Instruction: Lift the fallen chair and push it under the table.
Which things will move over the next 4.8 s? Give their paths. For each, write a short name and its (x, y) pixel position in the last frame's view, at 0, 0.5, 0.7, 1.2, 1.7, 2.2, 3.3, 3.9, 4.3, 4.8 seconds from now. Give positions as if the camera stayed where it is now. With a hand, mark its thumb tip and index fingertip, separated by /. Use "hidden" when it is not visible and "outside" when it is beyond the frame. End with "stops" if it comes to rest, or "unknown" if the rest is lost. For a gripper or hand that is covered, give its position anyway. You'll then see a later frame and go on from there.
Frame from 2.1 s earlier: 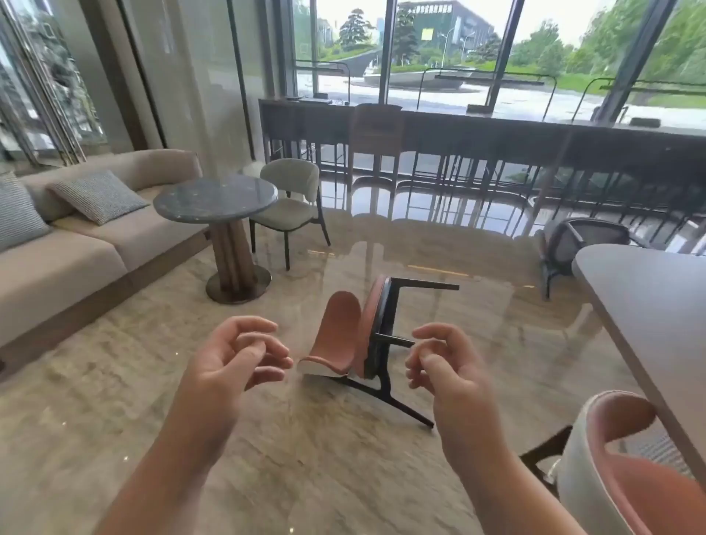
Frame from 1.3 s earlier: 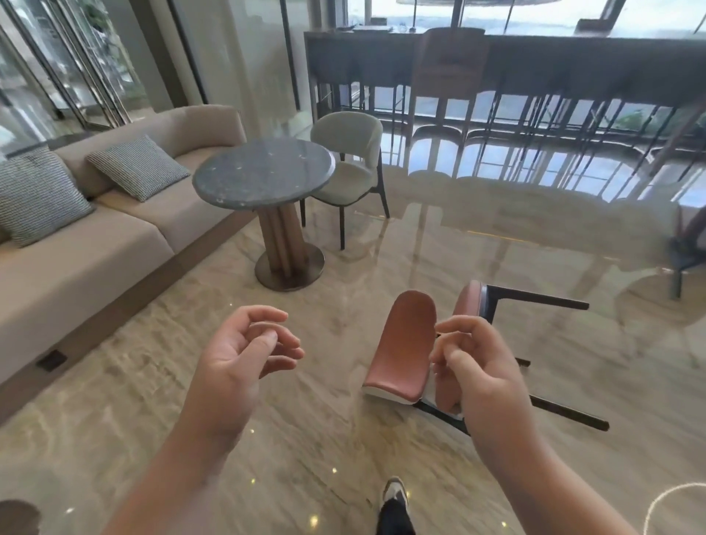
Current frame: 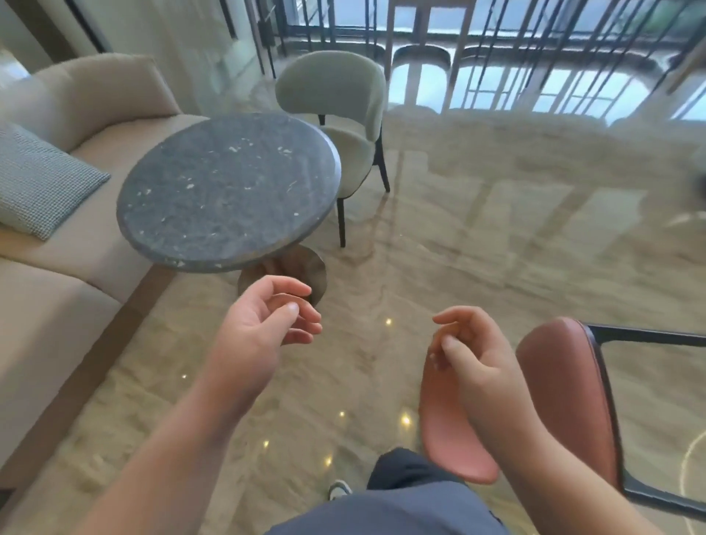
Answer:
coral chair with white back and black legs: (535, 403) (535, 403) (535, 403) (535, 403) (535, 403) (535, 403) (510, 404) (592, 408) (667, 403) outside
left hand: (289, 309)/(306, 296) (420, 226)/(437, 223) (470, 230)/(493, 229) (505, 267)/(527, 273) (454, 345)/(462, 353) (422, 372)/(425, 378) (435, 363)/(433, 360) (504, 350)/(492, 344) (585, 342)/(571, 338) (672, 337)/(661, 326)
right hand: (446, 341)/(434, 326) (511, 297)/(509, 281) (551, 321)/(552, 303) (539, 387)/(546, 374) (455, 419)/(457, 412) (413, 420)/(416, 416) (431, 432)/(436, 438) (513, 438)/(512, 446) (605, 454)/(596, 467) outside/(701, 485)

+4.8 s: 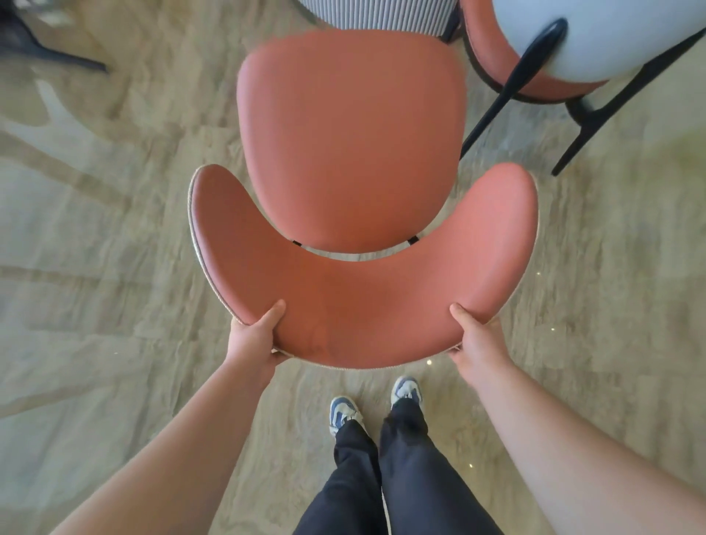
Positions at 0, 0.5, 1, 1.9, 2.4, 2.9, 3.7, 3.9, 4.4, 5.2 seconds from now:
coral chair with white back and black legs: (355, 215) (358, 146) (358, 112) (352, 94) (352, 86) (352, 62) (344, 57) (349, 59) (350, 76) (293, 38)
left hand: (283, 302)/(262, 297) (273, 184)/(257, 184) (270, 130)/(258, 146) (272, 94)/(263, 115) (273, 85)/(262, 109) (322, 101)/(324, 98) (230, 46)/(196, 15) (241, 53)/(198, 28) (239, 35)/(217, 54) outside
right hand: (449, 305)/(462, 303) (448, 197)/(448, 201) (442, 141)/(444, 139) (440, 104)/(444, 106) (438, 91)/(445, 93) (398, 110)/(393, 91) (462, 62)/(484, 35) (465, 57)/(494, 30) (464, 46)/(497, 56) outside

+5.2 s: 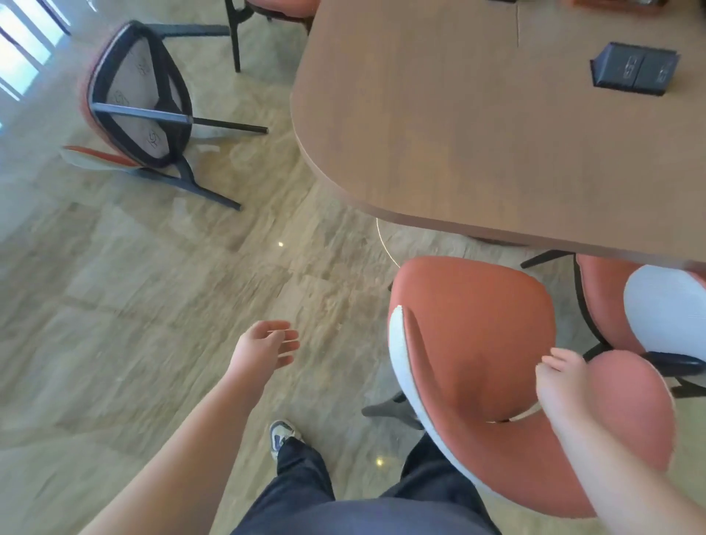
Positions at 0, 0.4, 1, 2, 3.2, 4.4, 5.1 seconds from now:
left hand: (276, 340)/(289, 331) outside/(2, 330) outside outside outside outside (102, 113)/(103, 117)
right hand: (542, 373)/(545, 354) (289, 288)/(274, 263) (56, 121)/(23, 98) outside outside outside (73, 141)/(84, 143)

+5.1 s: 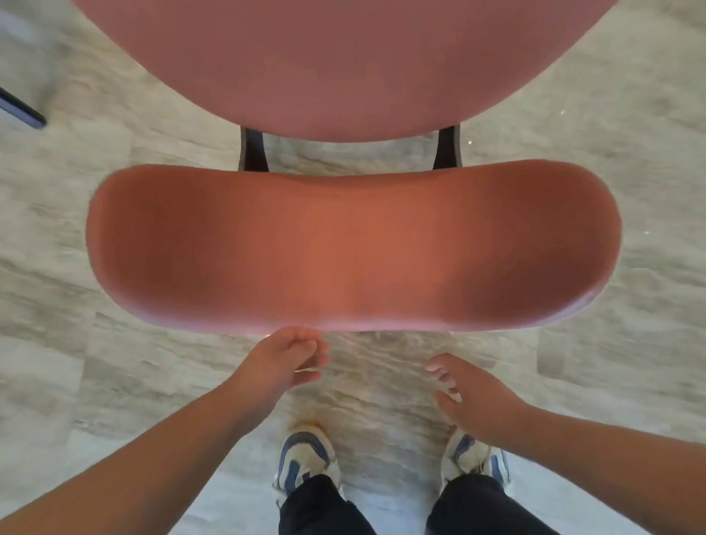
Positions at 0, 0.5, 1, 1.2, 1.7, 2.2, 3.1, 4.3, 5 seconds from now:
coral chair with white back and black legs: (351, 138) (351, 159) (350, 118) outside hidden hidden hidden hidden hidden
left hand: (306, 348)/(316, 343) (292, 321)/(290, 312) (275, 306)/(270, 302) (237, 262)/(237, 265) outside unknown
right hand: (433, 394)/(421, 369) (422, 326)/(422, 313) (446, 309)/(453, 299) (485, 260)/(491, 255) outside unknown

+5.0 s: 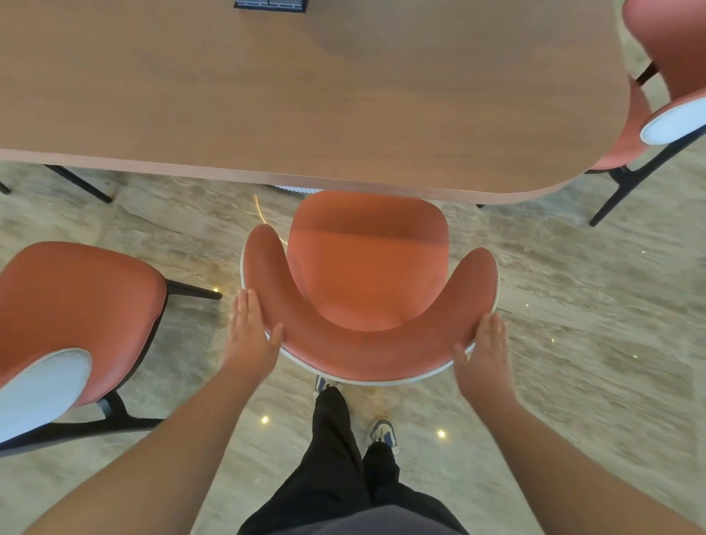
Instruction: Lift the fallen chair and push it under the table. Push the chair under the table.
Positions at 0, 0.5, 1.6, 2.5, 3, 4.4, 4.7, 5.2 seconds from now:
coral chair with white back and black legs: (368, 289) (363, 292) (367, 302) (370, 276) (372, 273) (301, 238) stops
left hand: (279, 324)/(248, 291) (254, 297)/(239, 280) (274, 257)/(257, 251) (278, 215)/(271, 211) (283, 206)/(272, 207) outside unknown
right hand: (457, 345)/(487, 315) (467, 323)/(499, 312) (465, 287)/(480, 282) (475, 244)/(482, 238) (473, 228)/(483, 230) outside outside outside

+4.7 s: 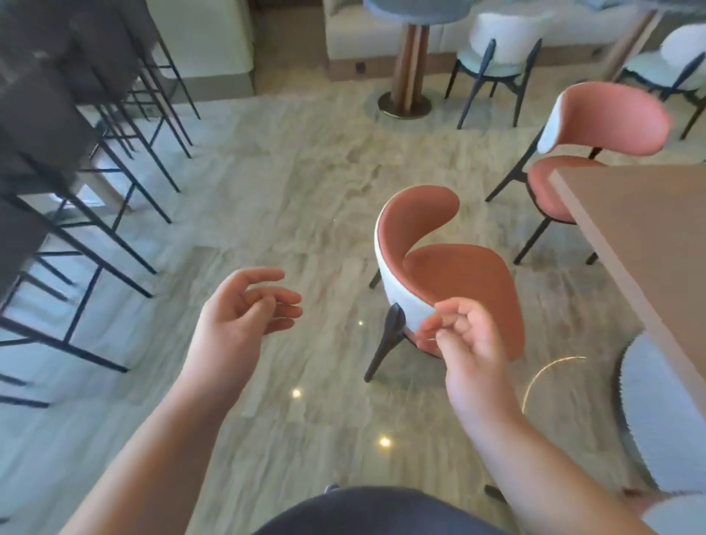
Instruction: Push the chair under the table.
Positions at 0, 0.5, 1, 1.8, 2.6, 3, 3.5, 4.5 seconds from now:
coral chair with white back and black legs: (447, 287) (447, 287) (447, 287) (447, 287) (417, 296) (412, 299) (429, 296) (497, 327)
left hand: (261, 306)/(281, 283) (222, 224)/(236, 205) (238, 130)/(250, 118) (378, 117)/(388, 115) (440, 200)/(440, 185) (440, 208)/(434, 206) (460, 200)/(461, 199) (544, 225)/(542, 222)
right hand: (441, 336)/(434, 313) (363, 242)/(355, 227) (341, 158)/(335, 140) (406, 188)/(419, 177) (448, 298)/(451, 329) (447, 309)/(451, 326) (473, 312)/(480, 320) (605, 355)/(615, 366)

